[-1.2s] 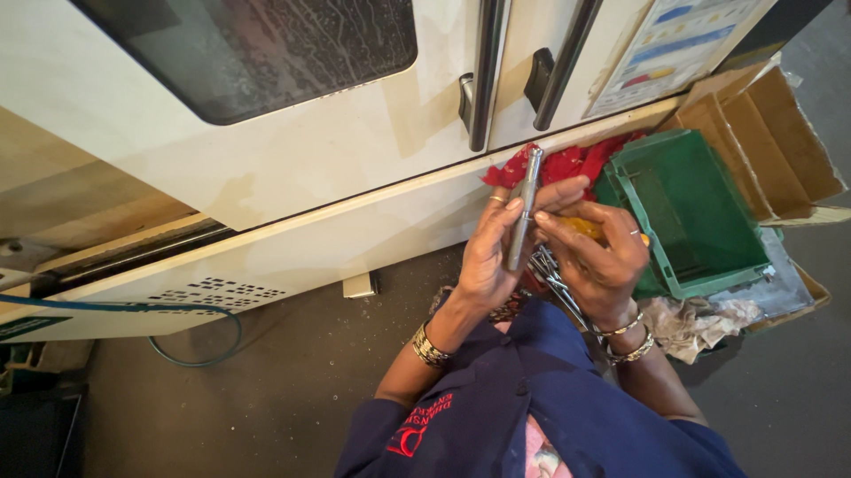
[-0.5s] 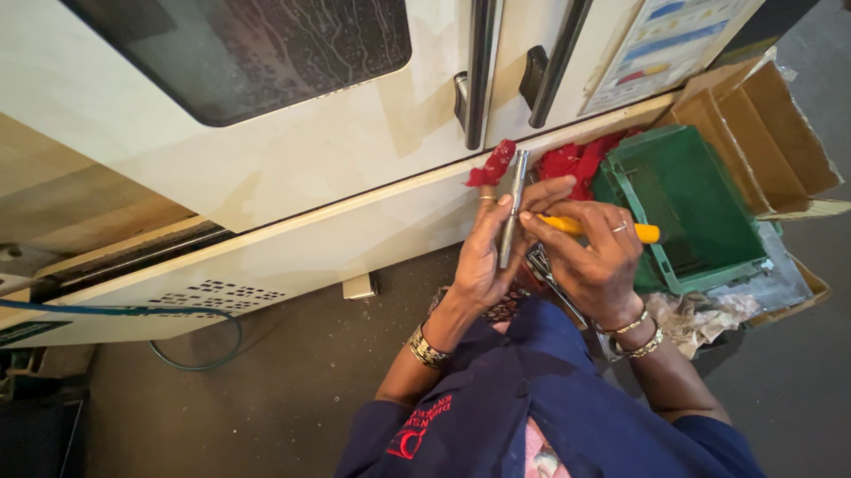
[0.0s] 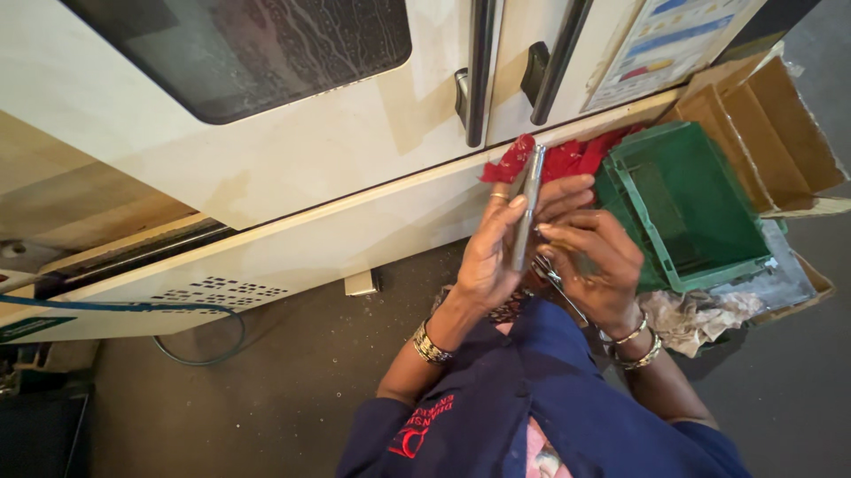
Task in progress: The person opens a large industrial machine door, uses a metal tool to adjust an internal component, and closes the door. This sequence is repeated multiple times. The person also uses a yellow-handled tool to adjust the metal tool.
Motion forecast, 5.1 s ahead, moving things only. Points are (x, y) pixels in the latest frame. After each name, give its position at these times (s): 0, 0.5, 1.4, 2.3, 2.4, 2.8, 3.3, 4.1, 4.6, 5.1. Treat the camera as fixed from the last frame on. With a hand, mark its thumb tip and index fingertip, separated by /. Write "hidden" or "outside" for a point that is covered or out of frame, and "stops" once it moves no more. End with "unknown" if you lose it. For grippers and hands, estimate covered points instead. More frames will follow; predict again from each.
cylindrical steel rod tool: (528, 208) (538, 207) (526, 194) (525, 196) (528, 197) (524, 206) (513, 201) (485, 193) (538, 208) (599, 219)
yellow-handled tool: (595, 229) (592, 230) (561, 242) (554, 244) (555, 248) (564, 253) (573, 245) (609, 307) (628, 283) (628, 283)
left hand: (520, 195)/(565, 174) (540, 216)/(539, 167) (522, 196)/(533, 161) (527, 200)/(545, 171) (530, 204)/(546, 178) (522, 205)/(533, 177) (517, 196)/(506, 146) (498, 186)/(470, 147) (564, 209)/(548, 172) (488, 142)/(483, 125)
right hand: (539, 245)/(546, 225) (543, 233)/(550, 215) (527, 240)/(546, 209) (518, 236)/(541, 223) (519, 243)/(544, 234) (525, 239)/(558, 222) (529, 236)/(542, 227) (571, 268)/(572, 263) (563, 247)/(563, 229) (597, 233)/(585, 232)

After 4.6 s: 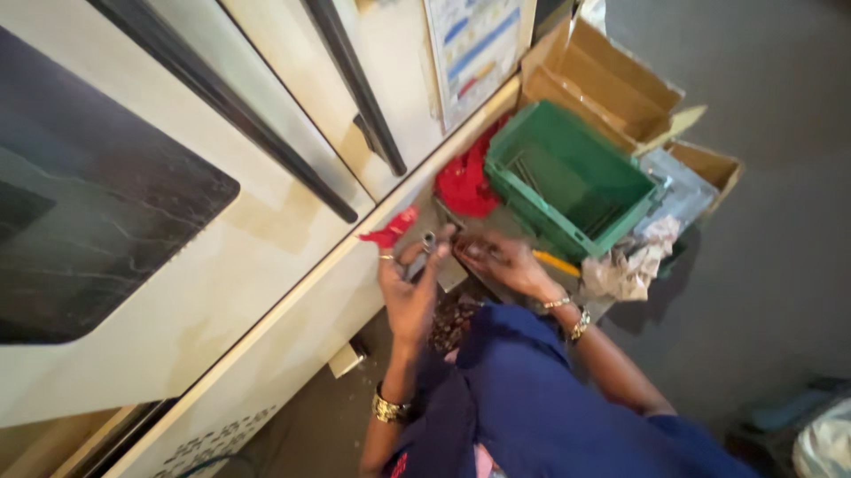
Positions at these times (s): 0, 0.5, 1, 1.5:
cylindrical steel rod tool: (422, 256) (479, 239) (513, 156) (572, 138)
left hand: (443, 247)/(415, 220) (335, 233)/(330, 214) (249, 133)/(215, 135) (244, 138)/(241, 146)
right hand: (481, 259)/(474, 243) (483, 253)/(474, 255) (512, 167)/(510, 151) (546, 125)/(541, 113)

